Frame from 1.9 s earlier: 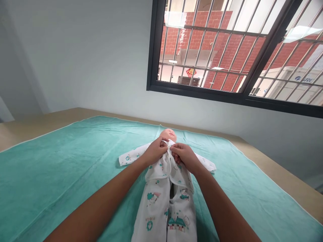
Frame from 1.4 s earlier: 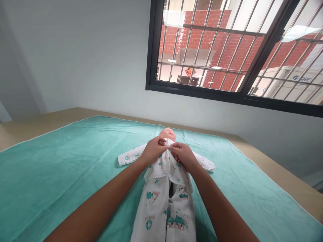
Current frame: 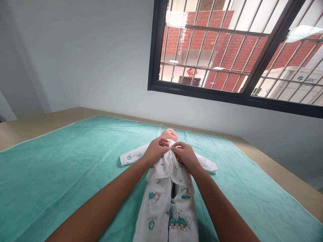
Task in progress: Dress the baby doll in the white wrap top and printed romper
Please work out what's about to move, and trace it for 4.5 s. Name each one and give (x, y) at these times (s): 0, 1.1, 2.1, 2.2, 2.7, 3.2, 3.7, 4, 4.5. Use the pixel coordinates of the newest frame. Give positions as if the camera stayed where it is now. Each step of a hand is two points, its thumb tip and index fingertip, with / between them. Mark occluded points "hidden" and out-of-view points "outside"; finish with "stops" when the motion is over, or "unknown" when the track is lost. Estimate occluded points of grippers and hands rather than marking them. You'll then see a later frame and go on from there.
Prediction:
left hand: (170, 149)/(168, 143) (170, 149)/(169, 144) (168, 161)/(170, 164) (169, 161)/(170, 163) (167, 161)/(169, 164) (169, 161)/(169, 164) (170, 161)/(170, 163) (171, 161)/(171, 163) (171, 162)/(169, 160)
right hand: (173, 149)/(173, 149) (173, 147)/(172, 150) (177, 163)/(173, 164) (177, 164)/(173, 165) (174, 165)/(173, 166) (175, 165)/(175, 170) (174, 163)/(174, 167) (174, 164)/(172, 164) (173, 166)/(171, 164)

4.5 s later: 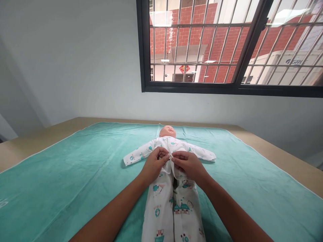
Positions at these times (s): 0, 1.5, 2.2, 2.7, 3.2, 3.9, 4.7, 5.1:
left hand: (169, 155)/(169, 154) (167, 159)/(167, 158) (167, 158)/(168, 153) (169, 157)/(167, 151) (166, 154)/(167, 152) (164, 160)/(167, 158) (157, 179)/(164, 176) (150, 176)/(152, 177)
right hand: (172, 158)/(170, 157) (173, 159)/(171, 159) (172, 162)/(171, 159) (173, 159)/(171, 161) (174, 161)/(172, 163) (182, 158)/(177, 158) (184, 178)/(182, 184) (190, 182)/(196, 182)

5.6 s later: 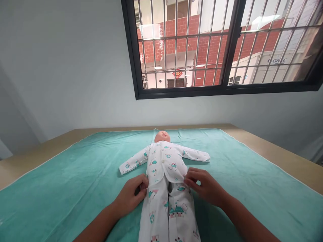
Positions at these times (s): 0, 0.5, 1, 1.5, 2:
left hand: (145, 188)/(144, 192) (128, 158)/(124, 163) (123, 158)/(122, 158) (116, 156)/(115, 156) (127, 158)/(129, 152)
right hand: (185, 179)/(192, 187) (206, 153)/(209, 158) (208, 156)/(211, 160) (213, 154)/(214, 155) (196, 158)/(194, 149)

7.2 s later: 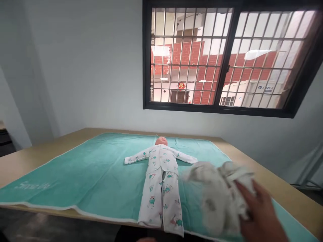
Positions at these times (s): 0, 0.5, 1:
crumpled off-white baby garment: (222, 194) (229, 188) (237, 190)
right hand: (239, 214)/(234, 184) (234, 201)/(230, 192) (194, 193)/(191, 185)

